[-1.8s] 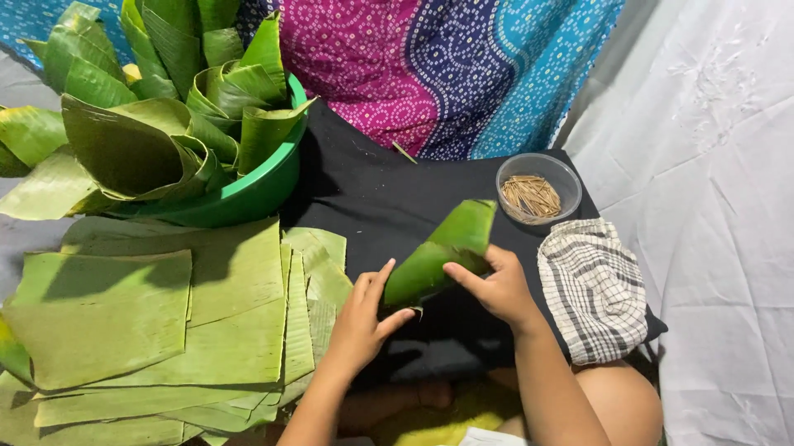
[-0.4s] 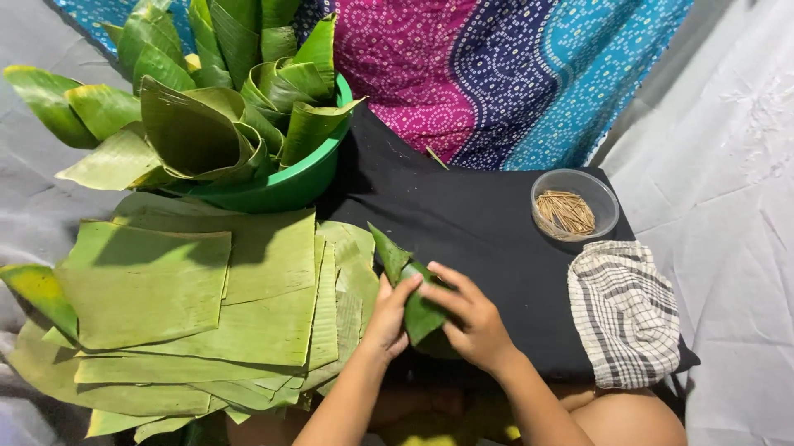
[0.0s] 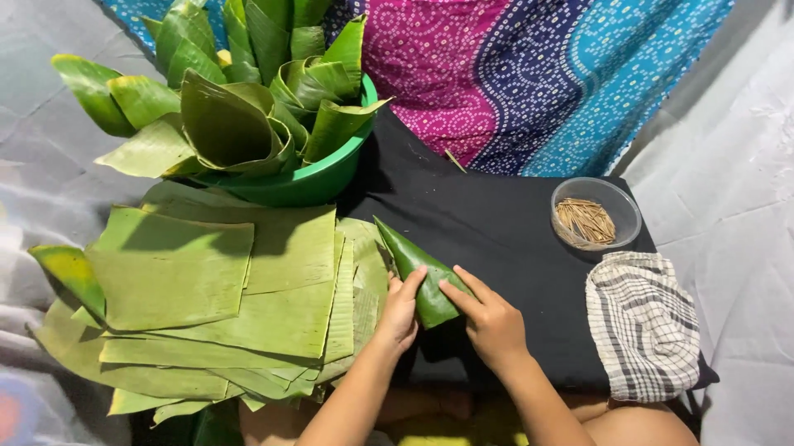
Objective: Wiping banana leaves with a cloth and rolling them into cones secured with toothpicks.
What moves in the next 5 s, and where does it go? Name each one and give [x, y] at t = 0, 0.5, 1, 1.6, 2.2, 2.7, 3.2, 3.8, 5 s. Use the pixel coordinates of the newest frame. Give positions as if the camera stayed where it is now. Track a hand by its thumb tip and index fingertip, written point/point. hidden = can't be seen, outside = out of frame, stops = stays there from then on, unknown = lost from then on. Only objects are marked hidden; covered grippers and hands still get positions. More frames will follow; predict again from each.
rolled banana leaf cone: [419, 275] [417, 275] [419, 287] [425, 212] [326, 93] [316, 115] stops
green banana leaf piece: [267, 325] [267, 325] [267, 325] [267, 325] [267, 325] [270, 323] [303, 300] [478, 286] [507, 283]
checkered cloth: [643, 325] [643, 325] [643, 325] [643, 325] [643, 325] [643, 325] [643, 325] [643, 325] [437, 278]
left hand: [417, 271]/[417, 263] [414, 266]/[423, 264] [403, 268]/[403, 257] [395, 224]/[389, 188] [237, 179]/[239, 159] [306, 282]/[304, 259] [307, 276]/[318, 261] [366, 298]/[364, 272] [395, 334]/[385, 305]
right hand: [469, 311]/[444, 284] [471, 328]/[441, 294] [464, 325]/[486, 266] [446, 216]/[442, 188] [350, 90]/[346, 125] [344, 265]/[351, 275] [370, 280]/[374, 290] [570, 288]/[572, 296] [392, 291]/[392, 261]

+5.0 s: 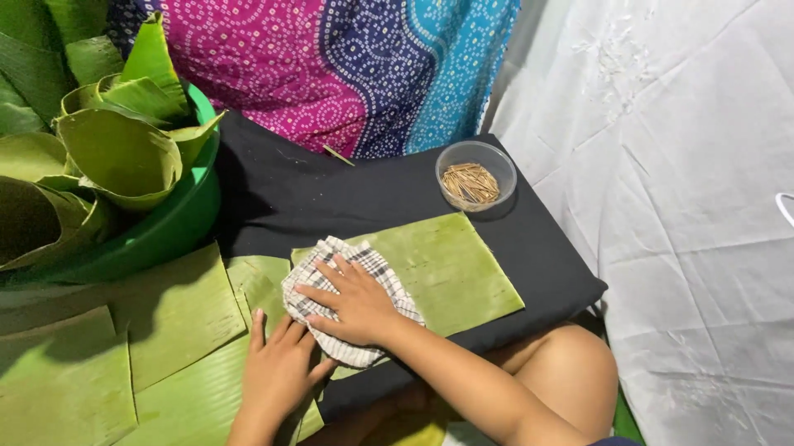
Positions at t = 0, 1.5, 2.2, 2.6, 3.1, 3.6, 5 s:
green banana leaf piece: [419, 279] [409, 296] [441, 291] [414, 297] [408, 290] [422, 275] [420, 279]
checkered cloth: [347, 300] [568, 277] [575, 298] [575, 298] [549, 268] [357, 296] [536, 255]
left hand: [330, 362]/[310, 334] [342, 382]/[333, 328] [294, 286]/[296, 275] [313, 299]/[317, 292] [338, 341]/[327, 300] [326, 345]/[317, 296] [372, 372]/[371, 303]
right hand: [311, 320]/[301, 287] [527, 267]/[503, 232] [528, 202]/[535, 187] [468, 211]/[470, 195] [528, 249]/[526, 232] [324, 306]/[317, 273] [522, 238]/[526, 208]

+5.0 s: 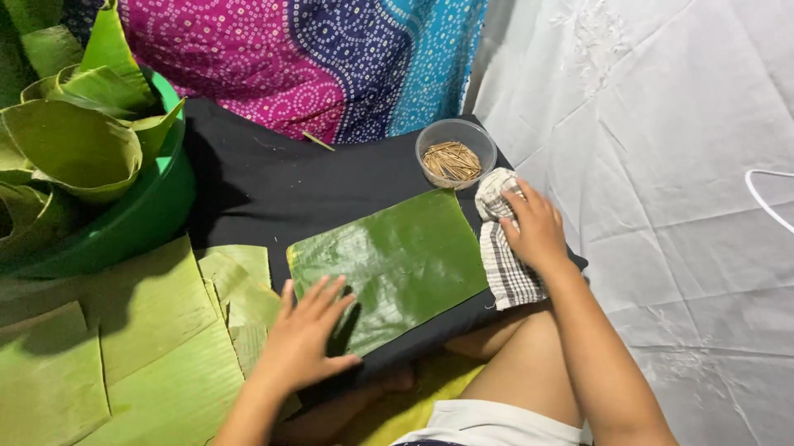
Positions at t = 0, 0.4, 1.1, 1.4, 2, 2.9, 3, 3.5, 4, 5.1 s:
green banana leaf piece: [391, 266] [387, 283] [400, 236] [373, 277] [378, 299] [407, 312] [399, 313] [388, 309] [388, 278] [358, 193]
checkered cloth: [511, 238] [527, 235] stops
left hand: [356, 362]/[352, 293] [371, 383]/[378, 327] [304, 302]/[303, 274] [303, 315]/[308, 287] [306, 325]/[311, 287] [361, 361]/[363, 283] [366, 377]/[374, 295] [352, 321]/[392, 341] [280, 341]/[277, 291] [352, 226]/[386, 218]
right hand: [503, 222]/[507, 192] [459, 284]/[459, 252] [503, 241]/[495, 250] [470, 248]/[465, 259] [458, 250]/[446, 239] [418, 342]/[409, 345] [413, 339]/[403, 346] [424, 355]/[372, 280] [413, 306]/[394, 231] [475, 159]/[472, 150]

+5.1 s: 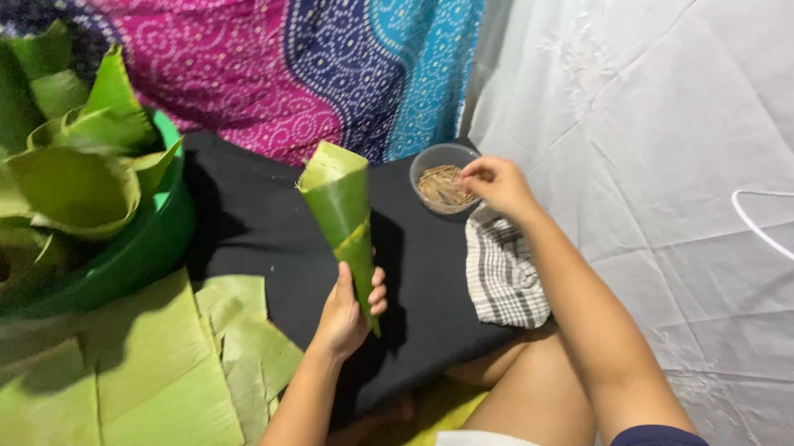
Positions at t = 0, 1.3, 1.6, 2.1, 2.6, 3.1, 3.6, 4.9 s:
green banana leaf piece: [345, 223] [381, 181] [368, 178] [369, 175] [372, 175] [378, 179] [379, 179] [383, 169]
wooden toothpick: hidden [417, 193] [405, 194] [402, 192] [399, 204] [405, 204] [402, 207] hidden
left hand: [339, 258]/[374, 247] [392, 216]/[395, 204] [383, 215]/[393, 204] [384, 216]/[390, 204] [387, 217]/[394, 208] [387, 224]/[397, 207] [388, 224]/[399, 209] [390, 224]/[384, 221]
right hand: [463, 184]/[460, 175] [421, 187]/[427, 164] [406, 201]/[415, 179] [407, 197]/[412, 184] [404, 203]/[407, 193] [415, 197]/[413, 196] [413, 200]/[410, 199] [397, 208]/[406, 173]

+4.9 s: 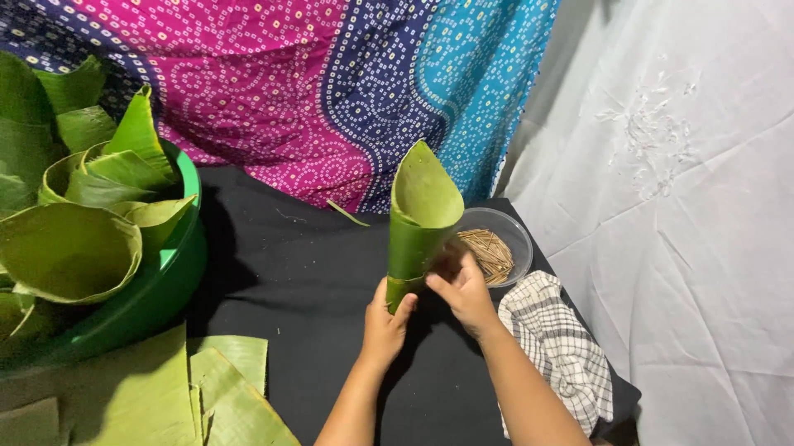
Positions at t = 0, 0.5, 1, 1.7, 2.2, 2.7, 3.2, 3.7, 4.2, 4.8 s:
green banana leaf piece: [416, 229] [441, 283] [319, 411] [301, 388] [297, 399] [325, 436] [329, 408] [343, 409] [327, 395] [345, 273]
wooden toothpick: hidden [392, 314] [323, 349] [281, 332] hidden hidden hidden [297, 357] hidden hidden
left hand: [416, 291]/[409, 284] [354, 357]/[349, 329] [292, 367]/[325, 362] [300, 388]/[316, 354] [301, 388]/[324, 365] [300, 425]/[310, 371] [330, 393]/[333, 365] [312, 393]/[322, 352] [304, 390]/[287, 352] [156, 364]/[120, 338]
right hand: [426, 277]/[440, 238] [469, 308]/[471, 272] [356, 440]/[360, 440] [348, 429]/[319, 426] [368, 436]/[323, 423] outside/[372, 391] outside [406, 438]/[381, 385] [389, 445]/[375, 395] [418, 289]/[415, 260]

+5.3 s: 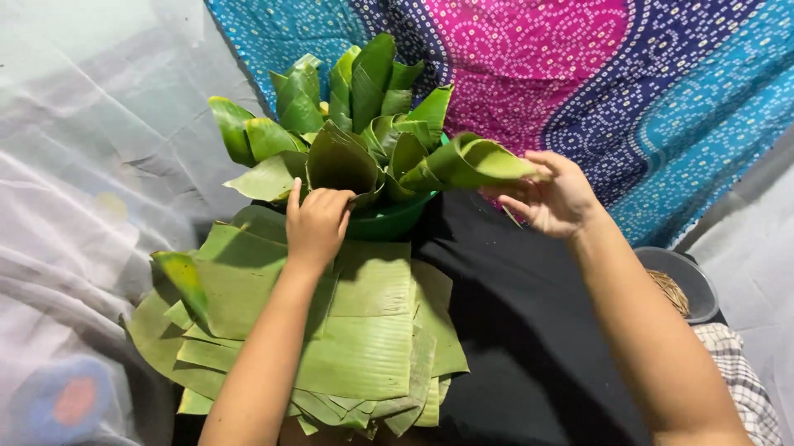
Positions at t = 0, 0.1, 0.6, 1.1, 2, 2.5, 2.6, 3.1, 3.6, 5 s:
green banana leaf piece: [465, 165] [452, 154] [426, 172] stops
long ribbed banana leaf piece: [347, 357] [347, 357] [347, 357] [340, 360] [370, 342] [492, 351] [517, 363] [559, 366] [578, 365] [556, 374]
checkered cloth: [738, 378] [738, 378] [738, 378] [738, 378] [738, 378] [738, 378] [738, 378] [752, 395] [549, 353] outside
left hand: [348, 207]/[352, 196] [345, 209]/[348, 197] [338, 221]/[322, 185] [362, 345]/[370, 322] [366, 334]/[346, 322] [410, 365]/[409, 328] [441, 384]/[439, 344] [451, 382]/[442, 356] [440, 396]/[434, 362] [435, 392]/[435, 360]
right hand: [529, 157]/[506, 162] [522, 134]/[491, 147] [471, 193]/[479, 167] [394, 323]/[406, 313] [419, 315]/[420, 300] [612, 352]/[611, 336] [646, 363]/[646, 348] [724, 404]/[731, 384] [476, 377]/[480, 345] [684, 407]/[678, 374]

